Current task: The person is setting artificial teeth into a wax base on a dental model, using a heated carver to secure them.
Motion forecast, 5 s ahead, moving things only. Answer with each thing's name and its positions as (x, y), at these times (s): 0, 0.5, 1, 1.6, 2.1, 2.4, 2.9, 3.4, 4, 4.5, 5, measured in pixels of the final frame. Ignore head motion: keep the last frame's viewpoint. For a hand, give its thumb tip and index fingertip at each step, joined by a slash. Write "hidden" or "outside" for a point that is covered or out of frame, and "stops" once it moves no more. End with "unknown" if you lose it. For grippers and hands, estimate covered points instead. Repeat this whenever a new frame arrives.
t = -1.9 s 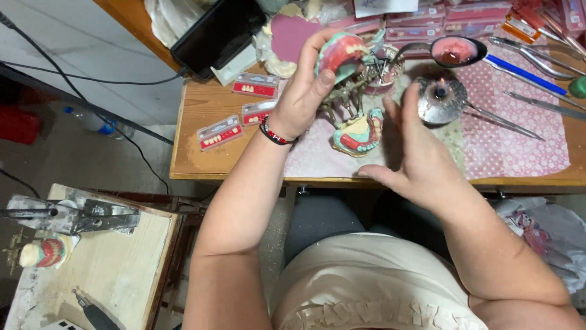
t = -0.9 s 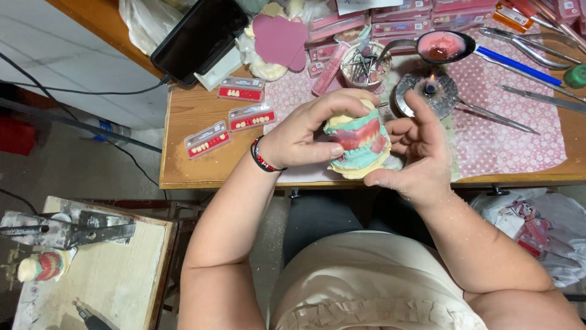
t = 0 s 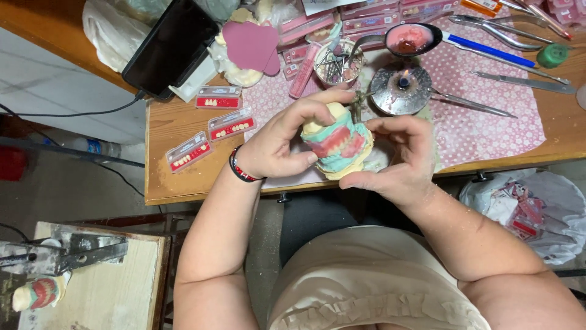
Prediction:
dental model on metal articulator: (337, 142) (338, 143) (336, 135) (331, 133) (331, 133) (332, 138) (332, 141) (329, 145) (329, 147) (327, 149) (323, 154)
metal wax carver: (474, 104) (474, 104) (474, 104) (466, 102) (449, 106) (454, 104) (458, 107) (454, 114) (452, 120) (447, 118) (448, 132)
left hand: (322, 157)/(334, 124) (321, 158)/(333, 125) (322, 138)/(335, 91) (306, 125)/(319, 79) (328, 116)/(330, 79) (327, 121)/(332, 83) (332, 127)/(332, 87) (332, 132)/(329, 93) (329, 129)/(325, 88) (328, 132)/(322, 90) (326, 134)/(315, 91)
right hand: (344, 189)/(379, 124) (344, 184)/(399, 138) (356, 164)/(393, 116) (480, 109)/(477, 117) (435, 99)/(433, 87) (452, 96)/(442, 92) (453, 98)/(439, 94) (450, 102)/(436, 100) (448, 110)/(432, 106) (445, 108)/(429, 103) (441, 119)/(429, 114)

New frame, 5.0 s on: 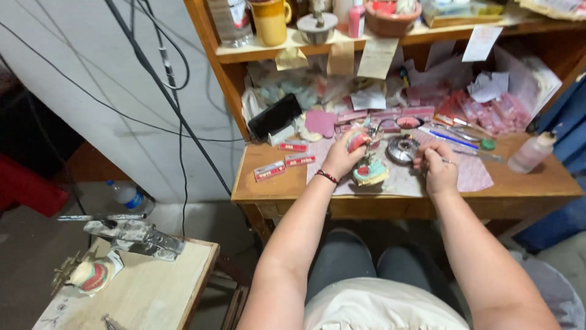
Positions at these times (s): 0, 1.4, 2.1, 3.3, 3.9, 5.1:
metal wax carver: (432, 156) (399, 151) (393, 148) hidden (382, 135) (441, 100)
right hand: (427, 149)/(421, 148) (385, 154)/(400, 158) (381, 153)/(392, 159) (378, 133)/(385, 128) (377, 133)/(378, 133) (419, 108)/(439, 104)

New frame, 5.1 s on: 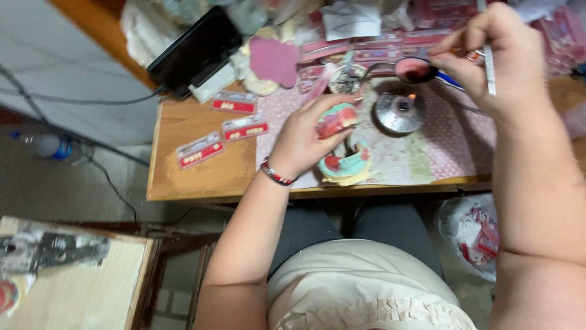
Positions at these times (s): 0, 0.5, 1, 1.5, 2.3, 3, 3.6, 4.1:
metal wax carver: (487, 53) (516, 51) (461, 120) (440, 128) stops
left hand: (349, 132)/(353, 100) (350, 146)/(341, 96) (279, 147)/(264, 122) (173, 169)/(167, 158) (180, 161)/(183, 146) (219, 123)/(216, 121) (214, 114)/(211, 117) (220, 124)/(212, 125)
right hand: (432, 56)/(474, 52) (485, 47)/(490, 38) (464, 126)/(445, 116) (416, 191)/(402, 189) (217, 212)/(223, 184) (213, 175)/(232, 147) (205, 174)/(228, 142) (205, 173)/(227, 139)

